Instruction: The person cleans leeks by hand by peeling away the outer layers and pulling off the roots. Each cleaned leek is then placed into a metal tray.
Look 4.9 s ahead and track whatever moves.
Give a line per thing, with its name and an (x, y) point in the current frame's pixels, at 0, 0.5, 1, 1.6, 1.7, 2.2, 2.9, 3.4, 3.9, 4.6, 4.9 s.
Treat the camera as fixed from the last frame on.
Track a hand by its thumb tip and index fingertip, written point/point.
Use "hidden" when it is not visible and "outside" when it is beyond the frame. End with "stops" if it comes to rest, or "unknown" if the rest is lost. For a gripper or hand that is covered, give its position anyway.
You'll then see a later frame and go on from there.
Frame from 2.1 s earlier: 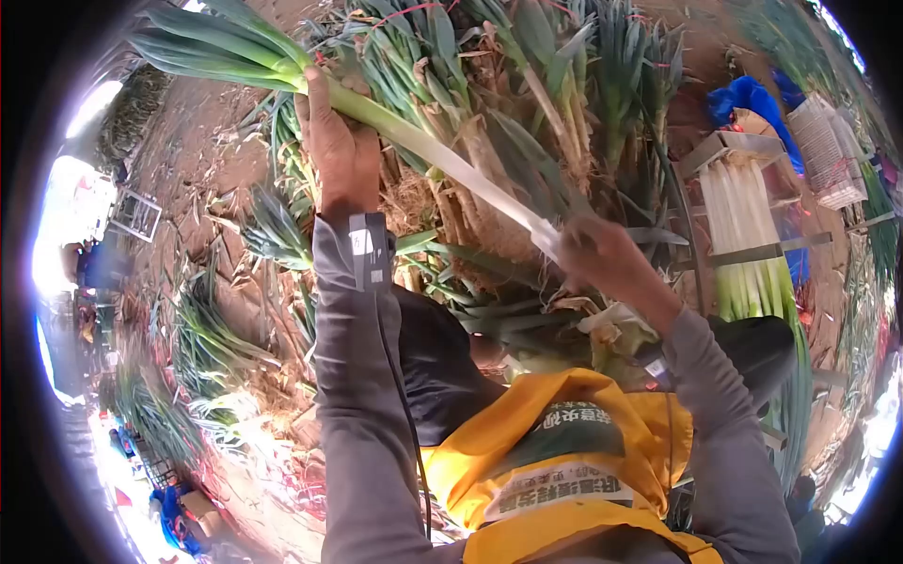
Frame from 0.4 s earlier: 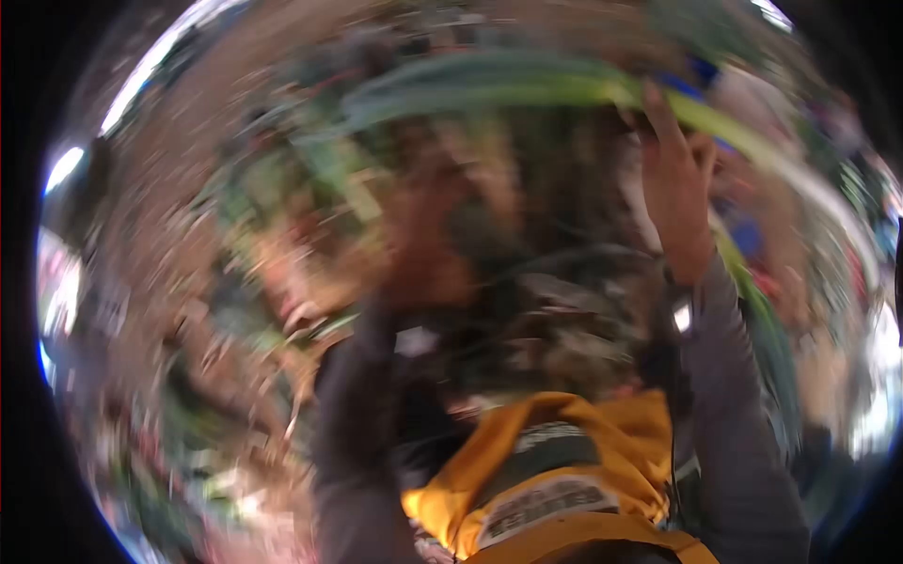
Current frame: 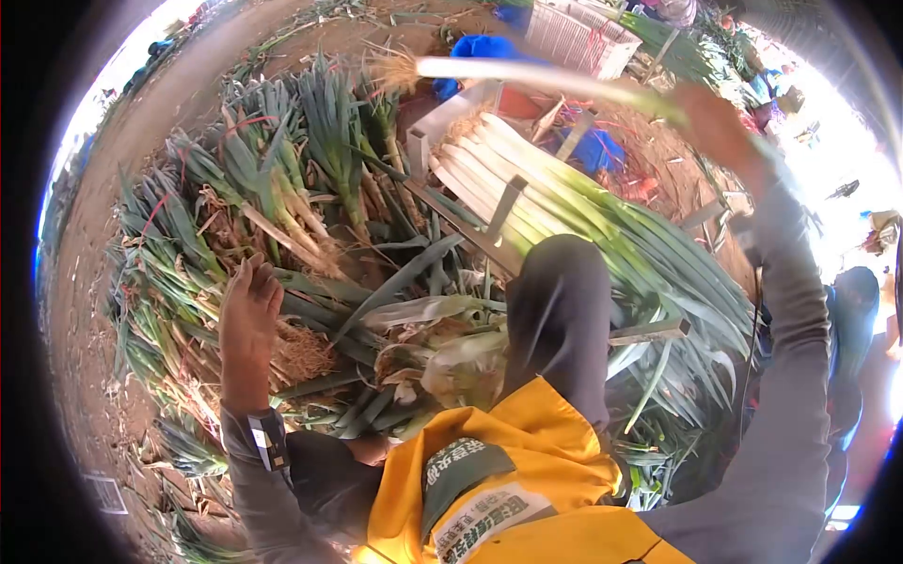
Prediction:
leek with a straight white stalk: (660, 107) (553, 226) hidden hidden hidden hidden hidden hidden hidden hidden hidden
leek with a bent white stalk: hidden hidden hidden hidden hidden hidden (226, 308) (223, 292) (177, 345) (136, 372) (138, 392)
left hand: (240, 265)/(256, 259) (314, 252)/(327, 253) (230, 246)/(244, 240) (180, 359)/(169, 347) (181, 366)/(163, 353) (156, 335)/(166, 325) (180, 303)/(199, 288) (178, 312)/(175, 283) (176, 343)/(154, 323) (106, 367)/(116, 346) (106, 380)/(113, 370)
right hand: (671, 121)/(670, 97) (537, 247)/(554, 242) (546, 252)/(541, 236) (259, 332)/(268, 317) (262, 350)/(265, 339) (227, 322)/(228, 310) (374, 411)/(363, 391) (342, 386)/(332, 368) (167, 326)/(169, 313) (269, 335)/(252, 303) (387, 355)/(372, 341)

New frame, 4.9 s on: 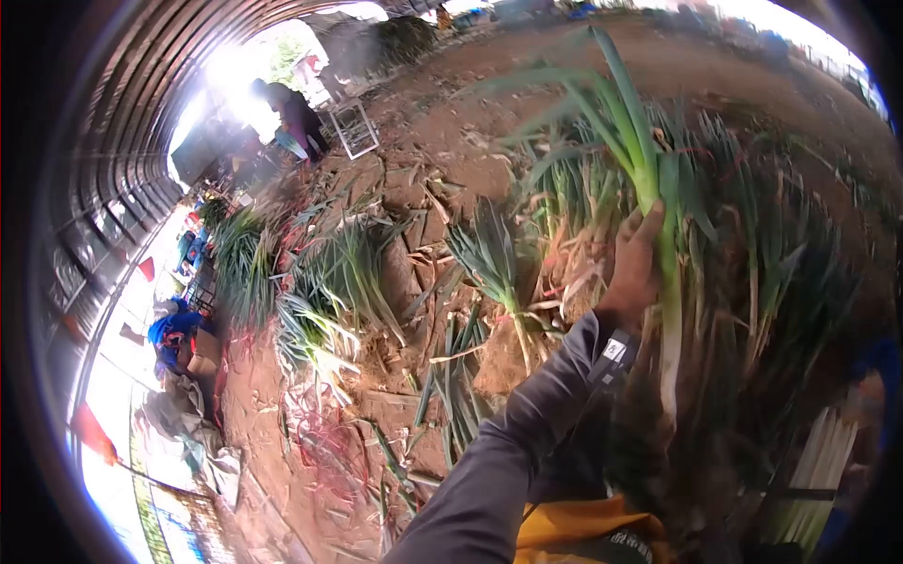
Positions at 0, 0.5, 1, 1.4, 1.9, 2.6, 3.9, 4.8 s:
leek with a bent white stalk: (666, 254) (728, 281) (663, 247) (698, 262) (681, 260) (701, 256) (644, 245) (664, 265)
left hand: (662, 203)/(668, 211) (734, 249)/(744, 247) (652, 226)/(652, 209) (695, 223)/(695, 222) (677, 211)/(680, 213) (701, 231)/(684, 203) (633, 250)/(623, 213) (598, 209)/(623, 214)
right hand: (704, 465)/(712, 448) (743, 278)/(744, 263) (729, 398)/(730, 384) (740, 358)/(752, 331) (712, 440)/(712, 433) (704, 370)/(709, 360) (715, 389)/(716, 369) (720, 388)/(730, 361)

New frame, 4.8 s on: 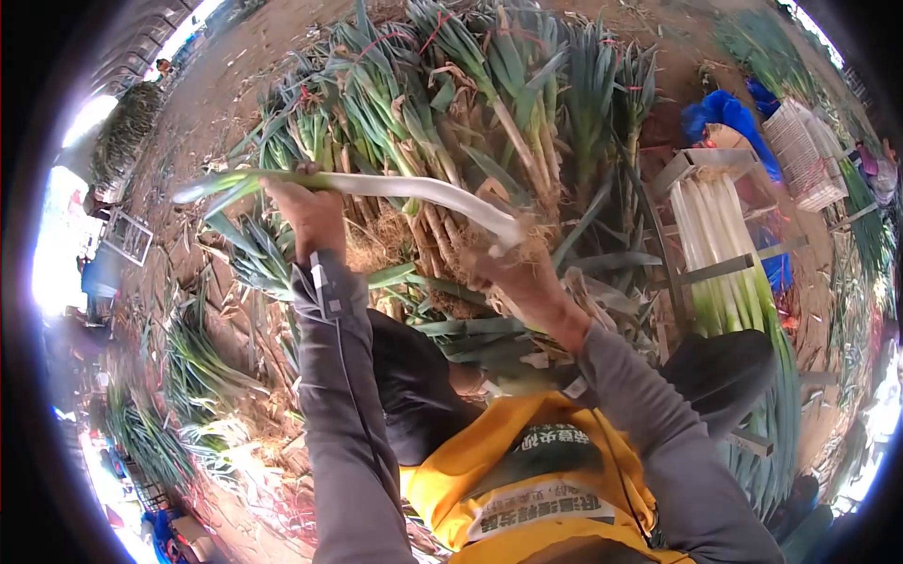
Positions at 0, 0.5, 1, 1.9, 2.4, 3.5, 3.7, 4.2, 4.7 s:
leek with a bent white stalk: (332, 182) (317, 180) (392, 135) (356, 153) (314, 183) hidden (836, 287) (760, 301) hidden
left hand: (261, 178)/(289, 161) (262, 185)/(284, 175) (357, 124)/(370, 121) (349, 154)/(314, 130) (273, 179)/(295, 173) (486, 172)/(502, 163) (526, 177)/(536, 173) (578, 180)/(581, 187) (526, 139)/(529, 142)
right hand: (469, 257)/(473, 217) (584, 277)/(585, 247) (449, 142)/(437, 155) (531, 296)/(533, 248) (590, 289)/(585, 267) unknown

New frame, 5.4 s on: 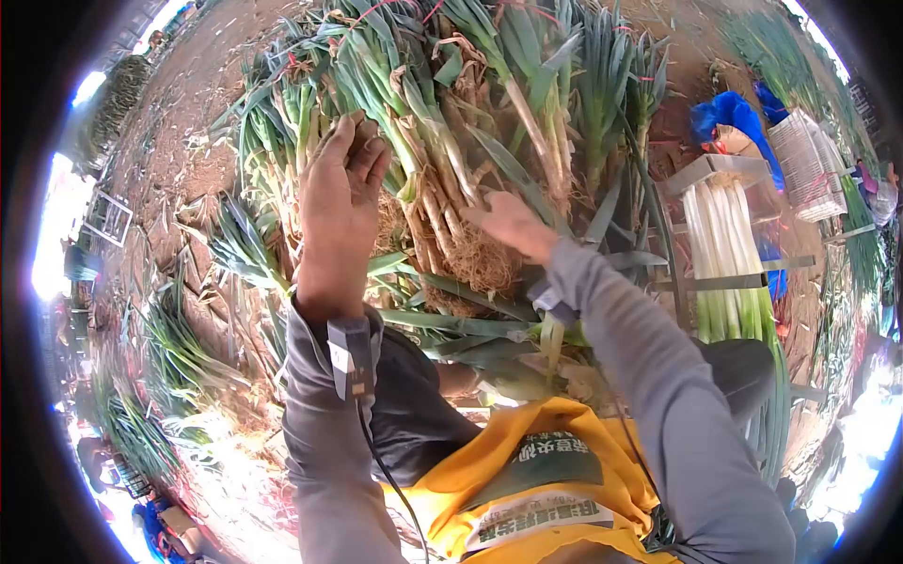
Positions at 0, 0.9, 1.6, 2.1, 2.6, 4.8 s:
leek with a long white stalk and bushy roots: (435, 127) (479, 129) (533, 174) (431, 137) (364, 157) (437, 182)
left hand: (346, 124)/(360, 117) (462, 147)/(481, 157) (518, 92)/(522, 91) (384, 56)/(385, 50) (341, 122)/(324, 95) (403, 125)/(403, 110)
right hand: (475, 211)/(493, 218) (541, 264)/(541, 266) (560, 364)/(570, 339) (562, 334)/(569, 300) (479, 226)/(487, 183) (446, 163)/(444, 146)

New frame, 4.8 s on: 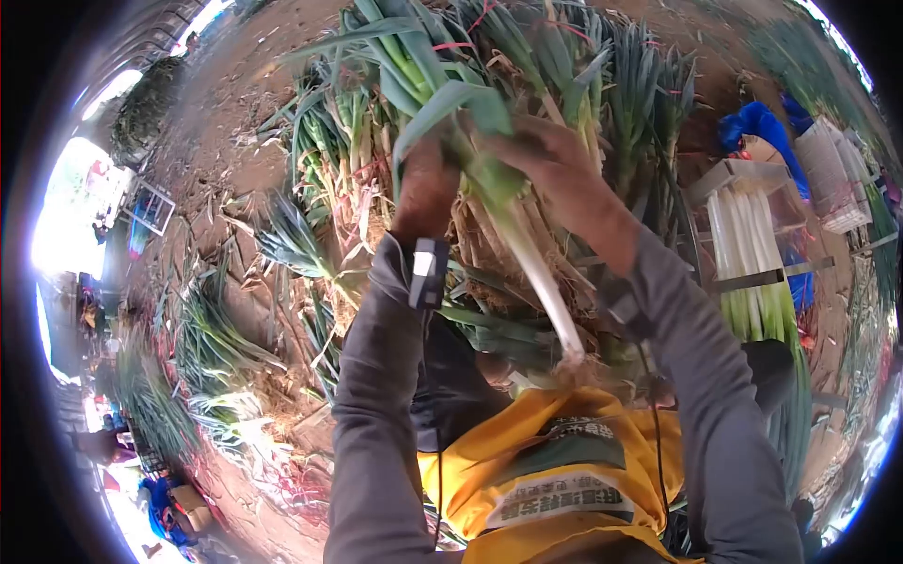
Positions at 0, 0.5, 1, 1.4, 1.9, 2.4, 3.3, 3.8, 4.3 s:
leek with a long white stalk and bushy roots: (483, 172) (375, 158) (394, 146) (399, 148) (433, 146) (408, 148) (383, 159) (384, 189) (377, 164)
left hand: (455, 125)/(455, 113) (310, 117)/(323, 108) (326, 111)/(342, 104) (334, 116)/(363, 104) (361, 91)/(406, 65) (314, 100)/(353, 80) (297, 129)/(325, 121) (349, 182)/(348, 172) (348, 168)/(323, 163)
right hand: (491, 153)/(489, 141) (636, 343)/(632, 333) (493, 215)/(497, 211) (499, 212)/(494, 202) (518, 233)/(528, 237) (548, 244)/(546, 226) (610, 264)/(605, 236) (606, 324)/(603, 317) (742, 291)/(751, 268)

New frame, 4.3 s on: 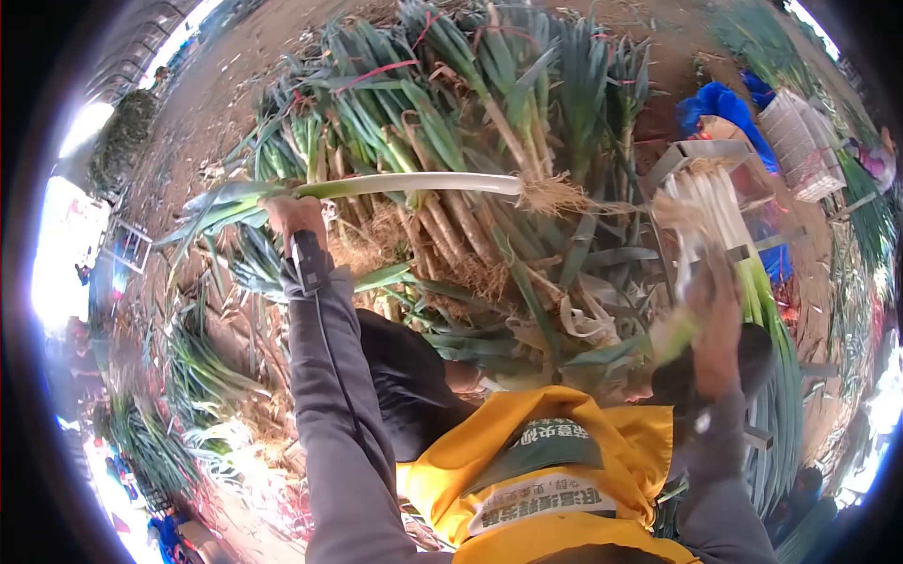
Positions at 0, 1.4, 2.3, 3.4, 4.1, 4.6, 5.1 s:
leek with a long white stalk and bushy roots: (327, 189) (351, 146) hidden (727, 291) hidden hidden hidden
leek with dry brown outer skin: hidden hidden hidden hidden (486, 118) (457, 153) (432, 161)
left hand: (300, 197)/(277, 193) (282, 163)/(306, 146) (509, 161)/(522, 160) (526, 148)/(527, 154) (365, 147)/(373, 143) (358, 154)/(370, 153) (418, 137)/(423, 129)
right hand: (699, 274)/(706, 248) (593, 336)/(583, 303) unknown

